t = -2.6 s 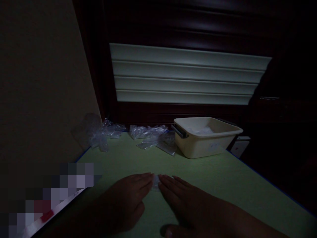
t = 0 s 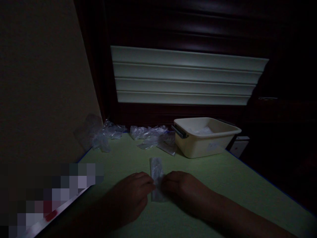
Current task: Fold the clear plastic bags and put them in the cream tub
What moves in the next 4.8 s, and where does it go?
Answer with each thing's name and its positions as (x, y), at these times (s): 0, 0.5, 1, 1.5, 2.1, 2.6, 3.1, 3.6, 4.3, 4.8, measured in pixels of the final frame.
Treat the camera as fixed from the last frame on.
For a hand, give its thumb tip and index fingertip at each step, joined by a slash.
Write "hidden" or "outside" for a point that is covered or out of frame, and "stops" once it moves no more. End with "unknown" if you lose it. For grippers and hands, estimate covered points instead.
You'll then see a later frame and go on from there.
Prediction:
small clear plastic bag: (157, 179) (157, 179) (156, 176) (156, 173) (155, 177) (155, 179) (154, 178) (154, 178) (154, 178) (157, 178)
left hand: (142, 195)/(157, 194) (142, 192)/(155, 195) (148, 188)/(154, 190) (149, 185)/(154, 185) (149, 183)/(154, 172) (148, 187)/(155, 184) (150, 188)/(154, 191) (150, 189)/(152, 194) (148, 188)/(154, 192) (148, 186)/(155, 189)
right hand: (165, 192)/(160, 193) (167, 194)/(166, 194) (166, 188)/(163, 191) (161, 185)/(163, 191) (162, 185)/(163, 175) (163, 186)/(162, 189) (160, 187)/(156, 187) (162, 185)/(157, 189) (164, 190)/(160, 194) (165, 190)/(161, 187)

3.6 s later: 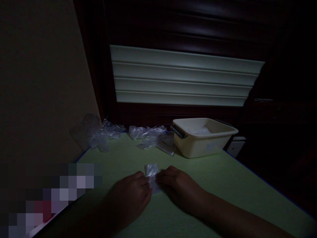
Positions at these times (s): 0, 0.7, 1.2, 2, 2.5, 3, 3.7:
small clear plastic bag: (153, 178) (153, 178) (156, 177) (156, 183) (156, 183) (154, 186) (153, 186)
left hand: (149, 189)/(151, 194) (147, 187)/(153, 191) (147, 186)/(154, 189) (149, 184)/(153, 185) (150, 182)/(144, 193) (149, 181)/(146, 192) (145, 185)/(145, 191)
right hand: (161, 185)/(155, 189) (163, 190)/(158, 194) (164, 190)/(160, 187) (163, 186)/(157, 177) (161, 183)/(158, 180) (160, 185)/(157, 184) (159, 187)/(155, 190)

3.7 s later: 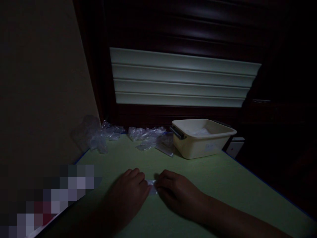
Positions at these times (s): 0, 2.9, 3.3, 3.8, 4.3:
small clear plastic bag: (152, 187) (158, 176) (183, 140) (192, 121) (186, 131)
left hand: (144, 186)/(144, 192) (154, 179)/(151, 183) (161, 164)/(164, 168) (184, 138)/(190, 136) (184, 139)/(191, 135)
right hand: (159, 188)/(155, 192) (162, 169)/(164, 174) (190, 137)/(188, 141) (194, 116)/(193, 118) (182, 127)/(182, 125)

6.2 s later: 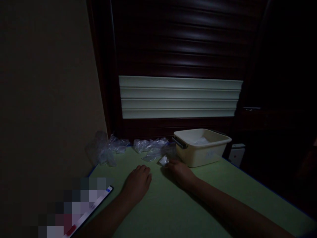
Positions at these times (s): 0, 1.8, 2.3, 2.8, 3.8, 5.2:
large clear plastic bag: (164, 161) (158, 178) (161, 177) (159, 170) (163, 171) (156, 176)
right hand: (170, 170)/(166, 169) (162, 179)/(161, 173) (167, 170)/(164, 170) (167, 162)/(165, 163) (171, 158)/(173, 167) (162, 177)/(163, 154)

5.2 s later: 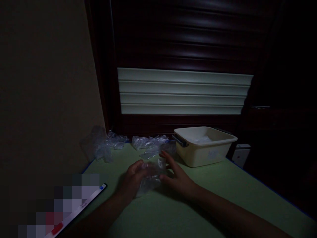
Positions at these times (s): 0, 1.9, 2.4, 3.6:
large clear plastic bag: (151, 175) (158, 171) (157, 168) (154, 175)
left hand: (151, 170)/(149, 170) (145, 158)/(143, 164) (138, 158)/(137, 157) (145, 157)/(146, 165)
right hand: (158, 176)/(161, 151) (171, 152)/(177, 158) (175, 150)/(178, 149) (170, 153)/(171, 150)

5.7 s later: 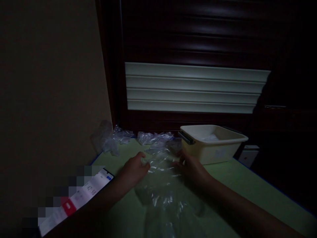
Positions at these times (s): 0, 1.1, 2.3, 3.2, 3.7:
large clear plastic bag: (164, 195) (170, 196) (171, 190) (165, 186) (167, 189)
right hand: (174, 161)/(176, 159) (167, 178)/(166, 164) (170, 176)/(169, 160) (171, 193)/(163, 185) (175, 191)/(172, 193)

